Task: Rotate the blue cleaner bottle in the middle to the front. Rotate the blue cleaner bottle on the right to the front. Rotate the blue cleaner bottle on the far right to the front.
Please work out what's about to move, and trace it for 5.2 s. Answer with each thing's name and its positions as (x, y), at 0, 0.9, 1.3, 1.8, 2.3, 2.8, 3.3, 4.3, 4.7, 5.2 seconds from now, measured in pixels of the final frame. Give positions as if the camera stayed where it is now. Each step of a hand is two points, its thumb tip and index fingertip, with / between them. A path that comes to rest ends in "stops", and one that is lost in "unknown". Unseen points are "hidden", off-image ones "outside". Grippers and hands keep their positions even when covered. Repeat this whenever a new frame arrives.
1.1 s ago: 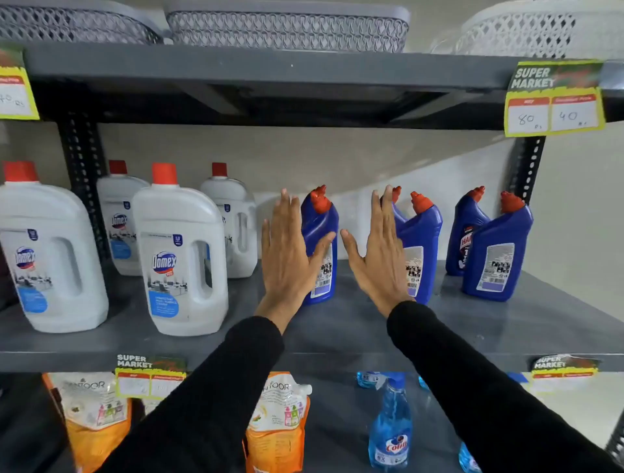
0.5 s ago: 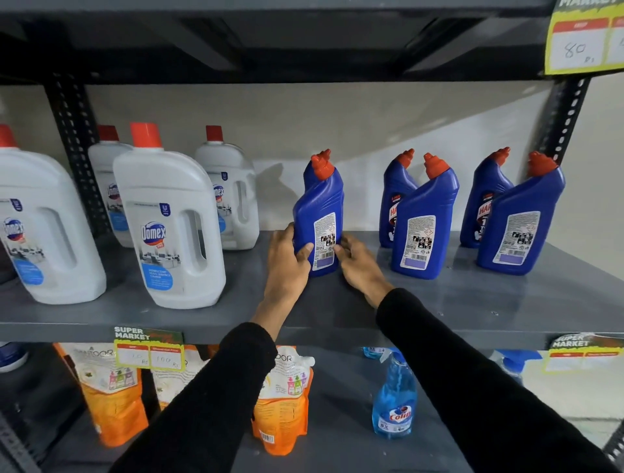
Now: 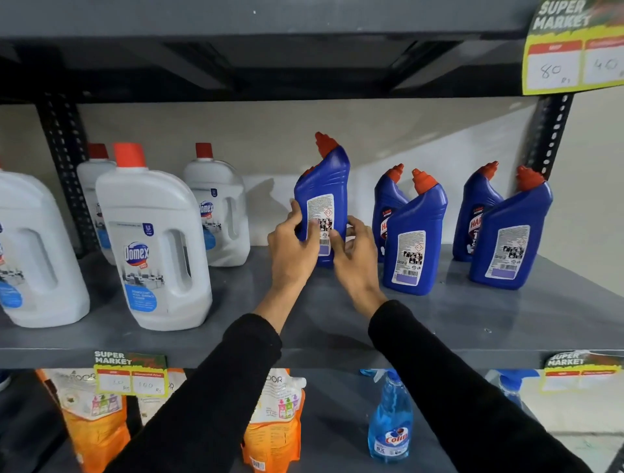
blue Harpic cleaner bottle: (323, 203) (317, 232) (313, 234) stops
blue Harpic cleaner bottle: (414, 238) (414, 238) (414, 238) (414, 238) (427, 207) (423, 202) (413, 233) (426, 233) stops
blue Harpic cleaner bottle: (510, 234) (510, 234) (510, 234) (510, 234) (510, 234) (510, 234) (510, 234) (510, 234) (513, 218) (514, 208)
left hand: (325, 218)/(310, 204) (314, 227)/(313, 219) (311, 232)/(297, 220) (400, 242)/(380, 221) (433, 214)/(419, 215) (410, 199)/(407, 193) (398, 232)/(397, 223) (488, 245)/(473, 238) (503, 239)/(496, 230) (523, 208)/(509, 208)
right hand: (333, 232)/(345, 217) (322, 256)/(331, 235) (322, 263)/(333, 237) (419, 243)/(450, 211) (422, 236)/(426, 217) (419, 232)/(432, 202) (413, 259)/(419, 232) (529, 258)/(539, 232) (530, 245)/(534, 228) (527, 241)/(533, 210)

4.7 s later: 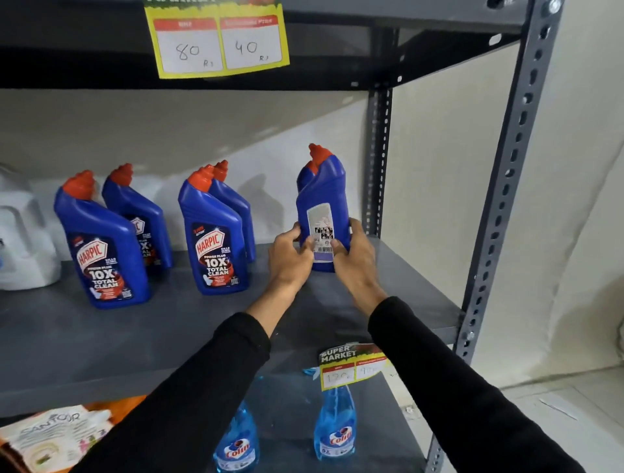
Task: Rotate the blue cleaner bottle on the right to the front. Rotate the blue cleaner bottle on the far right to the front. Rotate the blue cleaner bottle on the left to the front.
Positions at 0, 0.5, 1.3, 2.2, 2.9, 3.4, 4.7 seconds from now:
blue Harpic cleaner bottle: (213, 236) (213, 236) (213, 236) (213, 236) (213, 236) (215, 235) (203, 252)
blue Harpic cleaner bottle: (324, 213) (314, 203) (324, 225) (332, 240) (336, 244) stops
left hand: (312, 234)/(311, 225) (312, 203)/(307, 203) (317, 241)/(312, 234) (321, 286)/(312, 275) (231, 261)/(246, 250) (187, 271)/(192, 254) (148, 285)/(141, 264)
right hand: (334, 239)/(342, 222) (326, 235)/(333, 204) (331, 259)/(337, 239) (350, 284)/(358, 267) (370, 276)/(348, 233) (234, 269)/(234, 251) (190, 279)/(201, 236)

